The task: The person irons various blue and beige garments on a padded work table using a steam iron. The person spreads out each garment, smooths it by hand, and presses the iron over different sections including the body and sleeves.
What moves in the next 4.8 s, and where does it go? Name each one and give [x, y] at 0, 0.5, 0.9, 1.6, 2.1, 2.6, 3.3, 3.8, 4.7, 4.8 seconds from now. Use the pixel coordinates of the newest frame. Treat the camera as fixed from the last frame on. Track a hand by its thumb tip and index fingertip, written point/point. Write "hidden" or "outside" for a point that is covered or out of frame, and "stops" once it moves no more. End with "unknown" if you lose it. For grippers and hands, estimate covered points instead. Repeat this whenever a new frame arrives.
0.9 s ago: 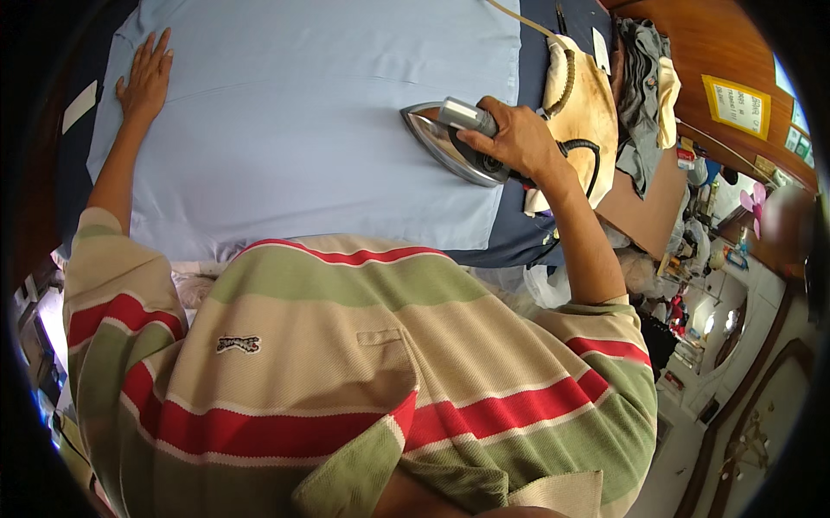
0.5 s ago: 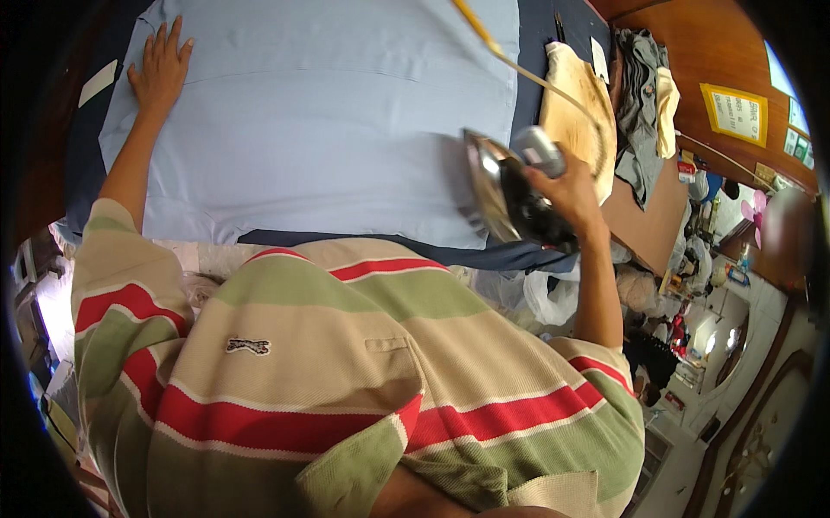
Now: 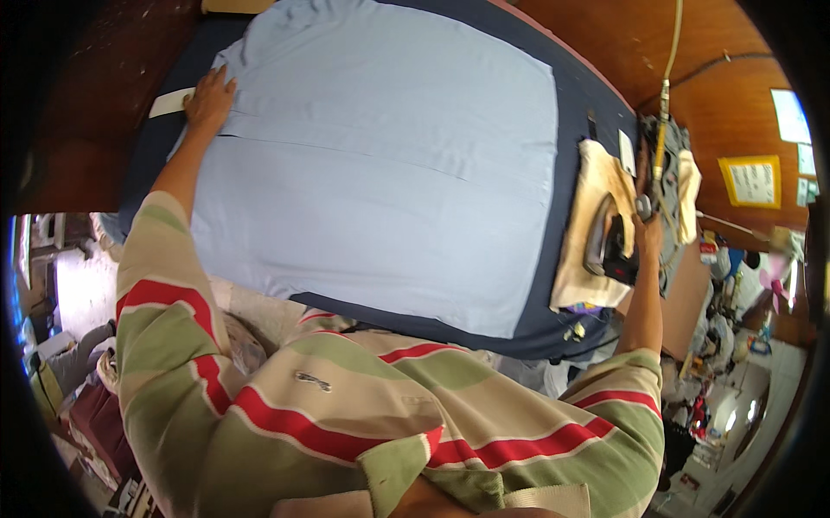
light blue shirt: [376, 168] [373, 182] [391, 153] [378, 138] [376, 150] stops
left hand: [226, 84]/[215, 68] [238, 52]/[233, 41] outside [299, 241]/[303, 224] [318, 215]/[320, 203] [257, 151]/[238, 131] [302, 137]/[303, 113] [418, 192]/[429, 163] [434, 245]/[450, 215] [436, 253]/[452, 225]
right hand: [631, 208]/[648, 204] [549, 131]/[552, 139] [610, 106]/[614, 109] [526, 268]/[531, 265] [505, 207]/[514, 200] [514, 200]/[540, 186] [529, 244]/[542, 231] [535, 247]/[539, 238] [627, 213]/[652, 213] [629, 222]/[645, 226]

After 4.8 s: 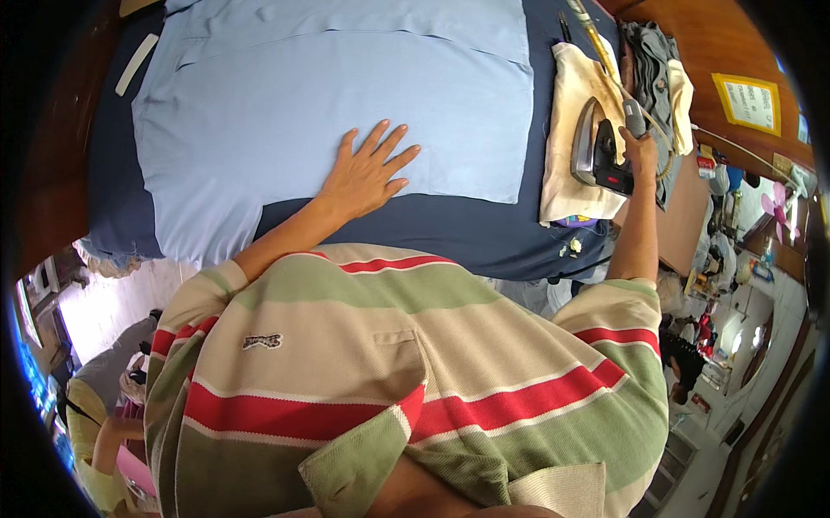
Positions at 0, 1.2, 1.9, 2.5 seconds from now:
steam iron: [604, 148] [377, 194] [307, 209] [500, 109]
left hand: [404, 179]/[417, 146] [267, 198]/[258, 176] [254, 211]/[252, 204] [251, 211]/[249, 207]
right hand: [620, 129]/[639, 134] [380, 186]/[386, 149] [297, 209]/[307, 169] [502, 84]/[517, 67]

